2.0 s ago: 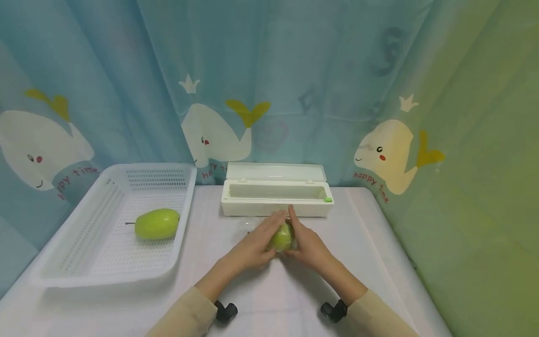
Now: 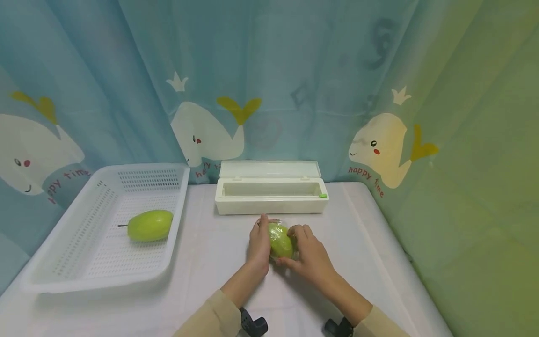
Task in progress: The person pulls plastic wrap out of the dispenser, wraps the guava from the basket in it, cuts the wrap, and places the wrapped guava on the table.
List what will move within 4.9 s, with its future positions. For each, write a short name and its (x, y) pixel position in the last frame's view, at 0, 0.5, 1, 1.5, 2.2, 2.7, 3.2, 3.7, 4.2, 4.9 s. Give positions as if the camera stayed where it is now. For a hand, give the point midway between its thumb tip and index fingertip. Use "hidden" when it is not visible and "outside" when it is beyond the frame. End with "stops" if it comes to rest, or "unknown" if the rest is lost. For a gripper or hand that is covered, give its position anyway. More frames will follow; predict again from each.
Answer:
green guava in plastic wrap: (280, 241) (286, 245) (288, 244) (289, 244) (289, 244) (290, 246) (284, 240) (288, 231) (293, 223) (282, 223)
left hand: (271, 219) (282, 221) (284, 224) (289, 219) (285, 225) (285, 220) (272, 215) (258, 205) (281, 220) (266, 218)
right hand: (282, 248) (283, 248) (284, 241) (281, 247) (282, 243) (287, 241) (282, 243) (285, 236) (289, 228) (287, 220)

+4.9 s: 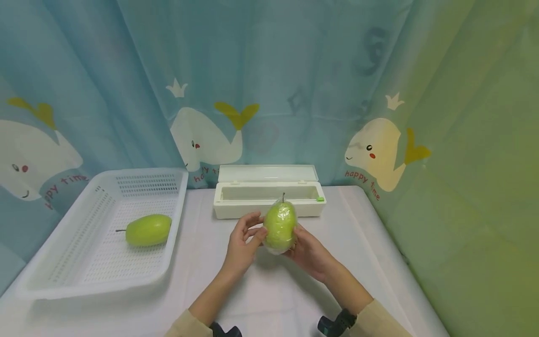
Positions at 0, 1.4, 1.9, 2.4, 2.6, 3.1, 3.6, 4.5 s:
green guava in plastic wrap: (280, 226) (330, 232) (345, 229) (351, 229) (355, 230) (360, 228) (355, 228) (354, 228)
left hand: (264, 222) (316, 228) (334, 229) (341, 233) (345, 233) (350, 231) (348, 232) (288, 210)
right hand: (285, 223) (339, 231) (356, 227) (361, 228) (363, 227) (367, 226) (367, 223) (353, 204)

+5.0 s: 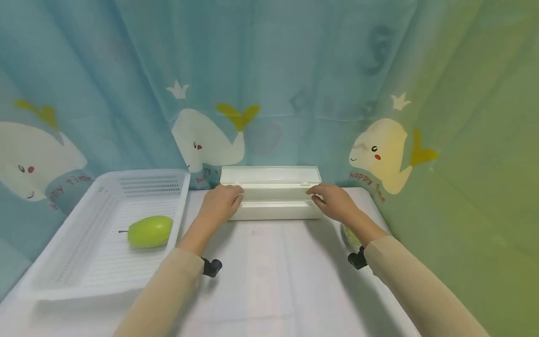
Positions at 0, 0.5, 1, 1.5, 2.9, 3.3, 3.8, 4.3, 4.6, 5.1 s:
clear plastic wrap sheet: hidden hidden hidden (269, 199) (265, 194) (267, 194) (267, 191) (268, 189) (267, 187) (267, 183)
left hand: (241, 195) (238, 203) (240, 200) (241, 202) (234, 193) (232, 193) (231, 187) (229, 182) (227, 181) (227, 175)
right hand: (311, 196) (302, 199) (302, 200) (297, 201) (297, 197) (301, 194) (303, 187) (305, 180) (305, 176) (306, 172)

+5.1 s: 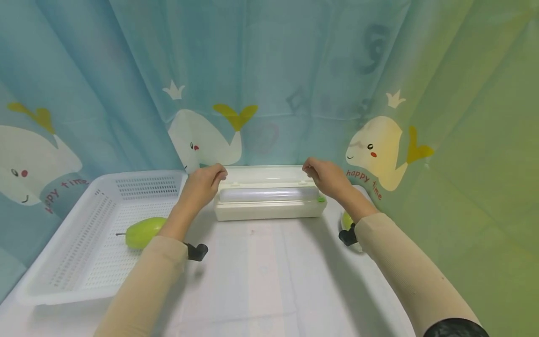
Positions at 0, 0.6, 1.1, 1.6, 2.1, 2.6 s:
clear plastic wrap sheet: (265, 183) (266, 180) (267, 177) (267, 175) stops
left hand: (225, 175) (224, 171) (222, 166) (221, 164) (220, 160) (219, 157)
right hand: (304, 170) (306, 166) (309, 162) (312, 159) (316, 155) (320, 151)

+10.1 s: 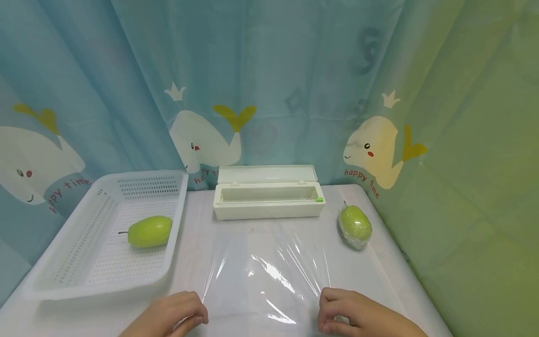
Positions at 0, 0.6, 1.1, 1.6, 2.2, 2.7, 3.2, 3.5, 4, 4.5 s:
left hand: (203, 324) (207, 333) (215, 324) (238, 240) (230, 226) (226, 223) (221, 225) (200, 228) (146, 226) (135, 229)
right hand: (325, 334) (316, 332) (315, 317) (303, 228) (305, 222) (317, 218) (311, 214) (285, 212) (224, 217) (180, 224)

